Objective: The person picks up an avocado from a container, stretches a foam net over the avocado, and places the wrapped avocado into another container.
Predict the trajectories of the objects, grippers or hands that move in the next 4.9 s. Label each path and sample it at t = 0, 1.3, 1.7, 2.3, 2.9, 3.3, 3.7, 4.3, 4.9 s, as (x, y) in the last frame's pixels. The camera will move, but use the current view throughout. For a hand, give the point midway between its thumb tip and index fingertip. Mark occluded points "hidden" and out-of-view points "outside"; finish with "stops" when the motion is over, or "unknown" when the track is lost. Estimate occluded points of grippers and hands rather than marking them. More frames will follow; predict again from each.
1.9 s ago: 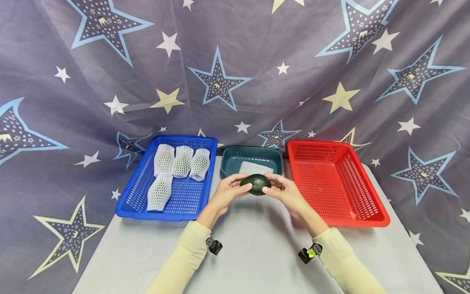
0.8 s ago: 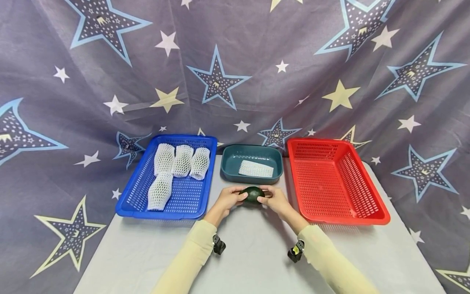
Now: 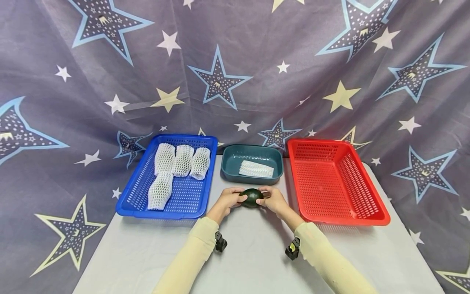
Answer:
white foam net sleeve: (256, 169) (256, 169) (256, 169) (252, 170) (260, 146) (271, 151) (262, 168) (258, 180) (259, 182)
left hand: (240, 193) (240, 195) (240, 198) (240, 198) (239, 197) (240, 191) (246, 178) (247, 184) (246, 185)
right hand: (252, 195) (256, 160) (259, 170) (261, 171) (264, 154) (271, 161) (262, 181) (259, 184) (259, 187)

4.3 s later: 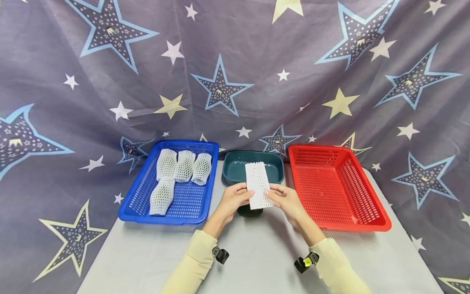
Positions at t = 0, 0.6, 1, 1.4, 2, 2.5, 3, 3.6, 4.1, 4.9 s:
white foam net sleeve: (258, 185) (260, 187) (260, 188) (257, 195) (257, 199) (260, 199) (254, 199) (254, 198) (259, 195) (260, 200)
left hand: (247, 189) (247, 190) (245, 187) (252, 197) (249, 194) (251, 198) (248, 193) (246, 192) (244, 193) (243, 195)
right hand: (259, 189) (260, 191) (260, 190) (254, 190) (254, 193) (255, 193) (253, 194) (255, 191) (259, 195) (260, 205)

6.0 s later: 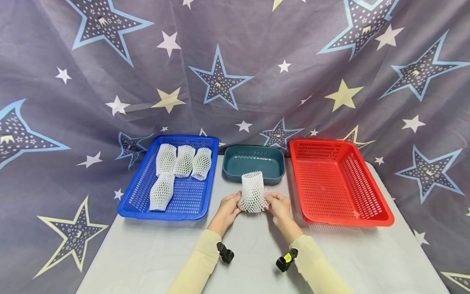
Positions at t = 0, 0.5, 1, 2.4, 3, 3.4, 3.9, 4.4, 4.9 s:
dark green avocado: (253, 200) (254, 200) (255, 197) (255, 195) (254, 191) (254, 181) (255, 180) (255, 178) (251, 178)
white foam net sleeve: (253, 193) (254, 195) (256, 192) (255, 194) (254, 189) (254, 179) (255, 179) (255, 178) (251, 178)
left hand: (236, 192) (238, 192) (238, 197) (239, 195) (240, 191) (241, 182) (243, 183) (243, 180) (242, 178)
right hand: (259, 194) (258, 198) (259, 196) (256, 196) (250, 192) (254, 183) stops

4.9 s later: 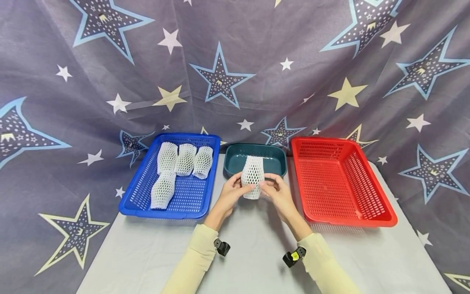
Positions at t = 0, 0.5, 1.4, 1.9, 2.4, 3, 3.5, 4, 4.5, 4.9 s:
dark green avocado: (253, 177) (251, 175) (215, 161) (194, 159) (187, 170) (186, 177) (185, 183) (185, 187) stops
white foam net sleeve: (253, 177) (251, 175) (215, 161) (194, 159) (187, 170) (186, 177) (185, 183) (185, 187) stops
left hand: (244, 178) (241, 176) (209, 161) (187, 159) (180, 170) (178, 176) (179, 183) stops
right hand: (255, 179) (254, 177) (222, 165) (207, 183) (204, 188) stops

